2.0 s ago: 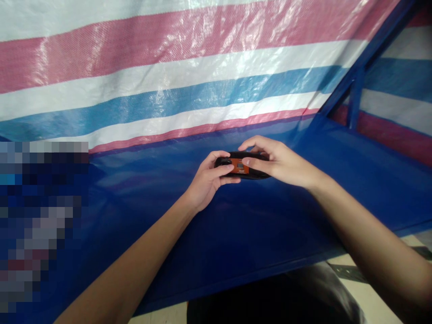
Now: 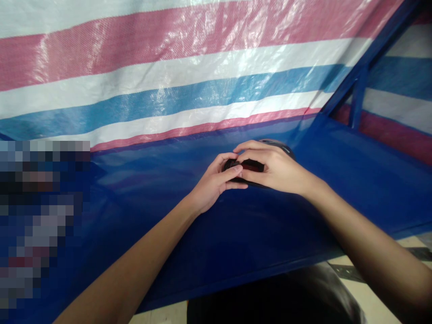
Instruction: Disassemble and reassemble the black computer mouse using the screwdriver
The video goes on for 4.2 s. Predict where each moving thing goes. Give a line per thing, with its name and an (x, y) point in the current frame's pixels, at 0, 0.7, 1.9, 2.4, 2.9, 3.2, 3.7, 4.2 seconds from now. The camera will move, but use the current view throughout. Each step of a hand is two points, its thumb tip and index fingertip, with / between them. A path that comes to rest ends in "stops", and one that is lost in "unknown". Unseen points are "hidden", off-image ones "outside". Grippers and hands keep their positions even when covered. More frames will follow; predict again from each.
black mouse base: (243, 172) (256, 193) (262, 204) stops
orange and green mouse circuit board: (247, 167) (256, 158) (252, 170) (253, 176) (251, 175) (248, 172) (247, 173) (249, 169)
left hand: (243, 167)/(240, 159) (251, 193)/(249, 177) (250, 179)/(240, 173) (253, 182)/(248, 170) (245, 180)/(241, 173) (247, 178)/(245, 168) (246, 177)/(244, 168) (244, 171)/(242, 168)
right hand: (239, 171)/(237, 169) (247, 153)/(244, 156) (247, 162)/(249, 170) (248, 166)/(252, 182) (251, 188)/(250, 192) (253, 185)/(248, 189) stops

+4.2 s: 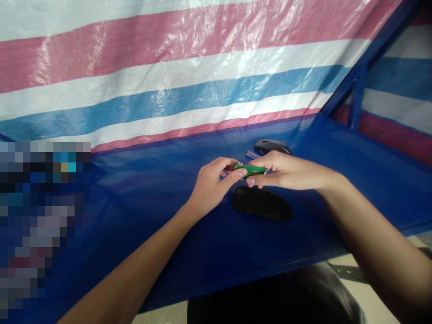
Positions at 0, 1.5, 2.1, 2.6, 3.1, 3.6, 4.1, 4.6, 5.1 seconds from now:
left hand: (244, 171)/(242, 168) (249, 175)/(244, 176) stops

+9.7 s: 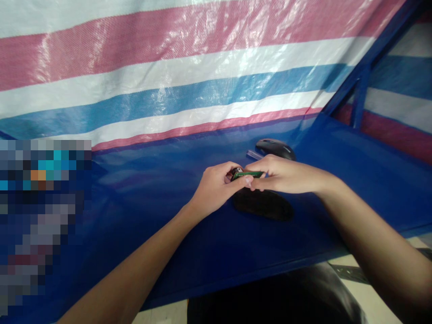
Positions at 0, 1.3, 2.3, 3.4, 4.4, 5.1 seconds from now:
orange and green mouse circuit board: (247, 174) (247, 174) (247, 174) (248, 175) (250, 162) (244, 164)
left hand: (250, 178)/(244, 175) (250, 179)/(244, 175) (251, 179)/(245, 177) (251, 180)/(245, 176) (246, 170)/(242, 146) (249, 171)/(241, 155)
right hand: (248, 186)/(254, 191) (249, 185)/(254, 191) (250, 186)/(255, 191) (247, 185)/(256, 191) (247, 175)/(250, 181) (247, 166)/(247, 168)

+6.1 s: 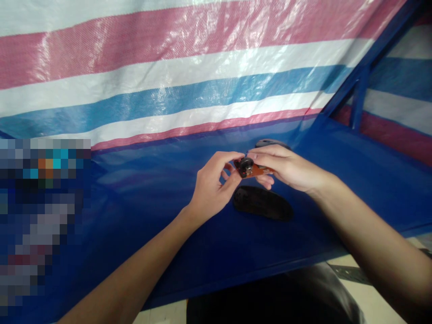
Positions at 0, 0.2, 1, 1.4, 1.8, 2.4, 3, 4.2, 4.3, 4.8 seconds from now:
orange and green mouse circuit board: (252, 167) (250, 167) (259, 147) (251, 157) (243, 159) (246, 168) (259, 146) (254, 176) (253, 181) (252, 185)
left hand: (240, 172)/(244, 158) (240, 172)/(241, 159) (245, 169)/(233, 145) (245, 170)/(240, 155) (230, 156)/(235, 163) (242, 162)/(242, 167) (246, 186)/(251, 183) (252, 197)/(248, 190) (250, 198)/(246, 186) (248, 206)/(251, 175)
right hand: (246, 157)/(257, 174) (246, 154)/(247, 169) (257, 143)/(263, 155) (252, 143)/(253, 166) (249, 146)/(245, 153) (238, 174)/(234, 164) (251, 153)/(252, 142) (249, 184)/(245, 176) (248, 186)/(245, 180) (249, 193)/(248, 190)

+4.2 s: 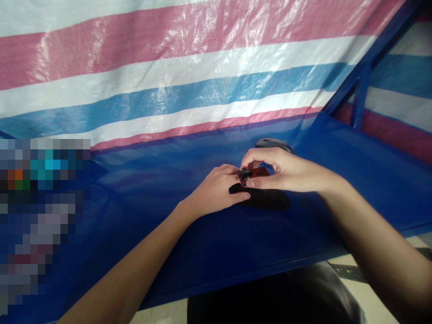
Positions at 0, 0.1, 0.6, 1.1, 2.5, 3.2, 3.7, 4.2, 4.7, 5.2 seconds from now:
black mouse base: (260, 196) (260, 197) (261, 200) (261, 200) (262, 199) (263, 196) (263, 196) (263, 196) (265, 204) (265, 204)
orange and green mouse circuit board: (254, 176) (253, 180) (252, 184) hidden (253, 192) (255, 195) (255, 195) (255, 195) hidden hidden
black mouse top shell: (274, 146) (274, 146) (274, 146) (274, 146) (274, 146) (273, 149) (273, 147) (267, 144) (250, 184) (252, 183)
left hand: (252, 196)/(248, 189) (250, 197)/(246, 185) (248, 205)/(251, 174) (250, 211)/(252, 171) (249, 211)/(248, 188) (252, 210)/(249, 189) (249, 195)/(250, 189) (247, 186)/(248, 184) (236, 167)/(231, 175) (253, 193)/(245, 174)
right hand: (248, 183)/(245, 176) (248, 186)/(245, 179) (249, 193)/(248, 190) unknown

